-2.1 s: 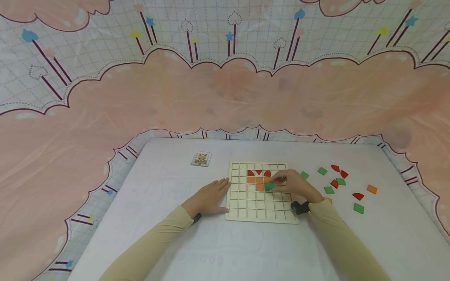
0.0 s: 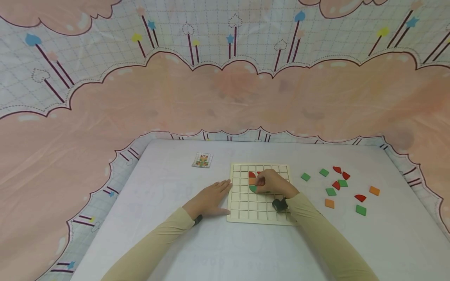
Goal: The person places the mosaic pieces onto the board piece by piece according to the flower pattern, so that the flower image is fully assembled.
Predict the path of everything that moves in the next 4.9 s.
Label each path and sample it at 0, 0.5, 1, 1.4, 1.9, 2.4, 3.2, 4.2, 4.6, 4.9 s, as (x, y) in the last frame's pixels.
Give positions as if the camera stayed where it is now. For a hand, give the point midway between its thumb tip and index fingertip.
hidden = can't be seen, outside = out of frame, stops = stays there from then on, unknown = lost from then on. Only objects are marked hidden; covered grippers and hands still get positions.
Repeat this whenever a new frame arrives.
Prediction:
green square tile: (330, 191) (330, 191) (330, 191) (330, 191) (330, 191) (330, 191) (331, 192) (316, 188) (292, 187) (276, 189)
right hand: (251, 189) (253, 188) (276, 182) (301, 181) (318, 191) (325, 192) (327, 194) (313, 189) (288, 188) (273, 191)

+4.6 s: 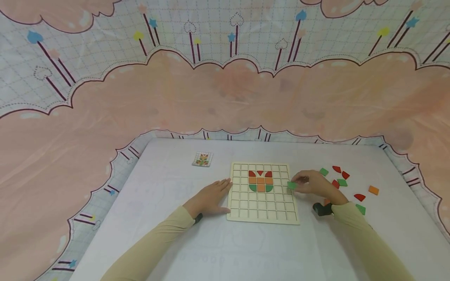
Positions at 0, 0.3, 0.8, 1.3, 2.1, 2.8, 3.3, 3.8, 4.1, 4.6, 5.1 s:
green square tile: (292, 186) (277, 188) (264, 194) stops
right hand: (288, 187) (273, 189) (260, 195) (259, 197) (259, 197) (276, 188) (303, 184) (324, 187) (331, 190) (339, 182) (332, 185)

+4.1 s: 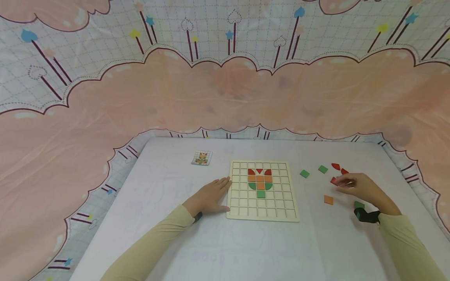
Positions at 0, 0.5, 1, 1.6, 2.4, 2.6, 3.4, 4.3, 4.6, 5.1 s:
red quarter-circle tile: (334, 180) (334, 180) (334, 182) (326, 179) (322, 178) (322, 179) (319, 179) (280, 186) (272, 192) (270, 195)
right hand: (330, 187) (338, 179) (331, 183) (321, 181) (319, 180) (319, 179) (314, 180) (276, 186) (268, 192) (267, 195)

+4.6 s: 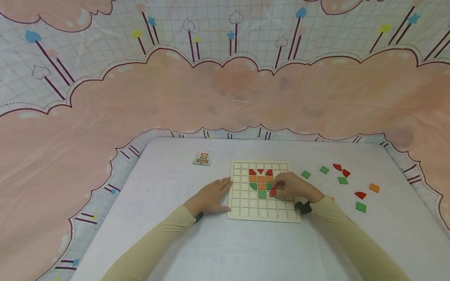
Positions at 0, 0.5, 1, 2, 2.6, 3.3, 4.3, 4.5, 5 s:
right hand: (269, 193) (268, 195) (268, 196) (305, 176) (343, 171) (339, 174) stops

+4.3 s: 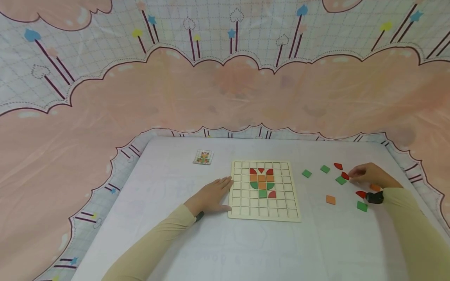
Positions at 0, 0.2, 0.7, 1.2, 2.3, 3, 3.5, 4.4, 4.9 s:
red quarter-circle tile: (345, 176) (345, 176) (344, 175) (343, 175) (343, 172) (309, 172) (276, 182) (254, 192) (254, 193)
right hand: (342, 179) (340, 177) (340, 177) (339, 178) (338, 176) (306, 175) (272, 184) (251, 194) (254, 196)

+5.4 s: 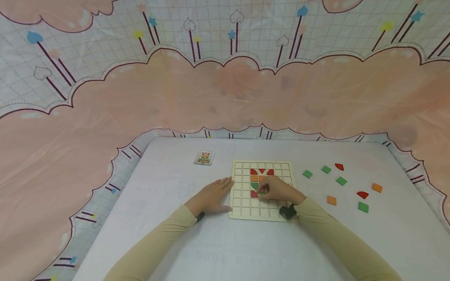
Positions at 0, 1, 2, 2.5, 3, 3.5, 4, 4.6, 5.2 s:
green square tile: (307, 174) (307, 174) (308, 175) (309, 176) (299, 180) (284, 191) (281, 194) stops
right hand: (254, 197) (300, 172) (304, 177) (304, 177) (296, 181) (280, 192) (279, 195) (279, 195) (319, 173)

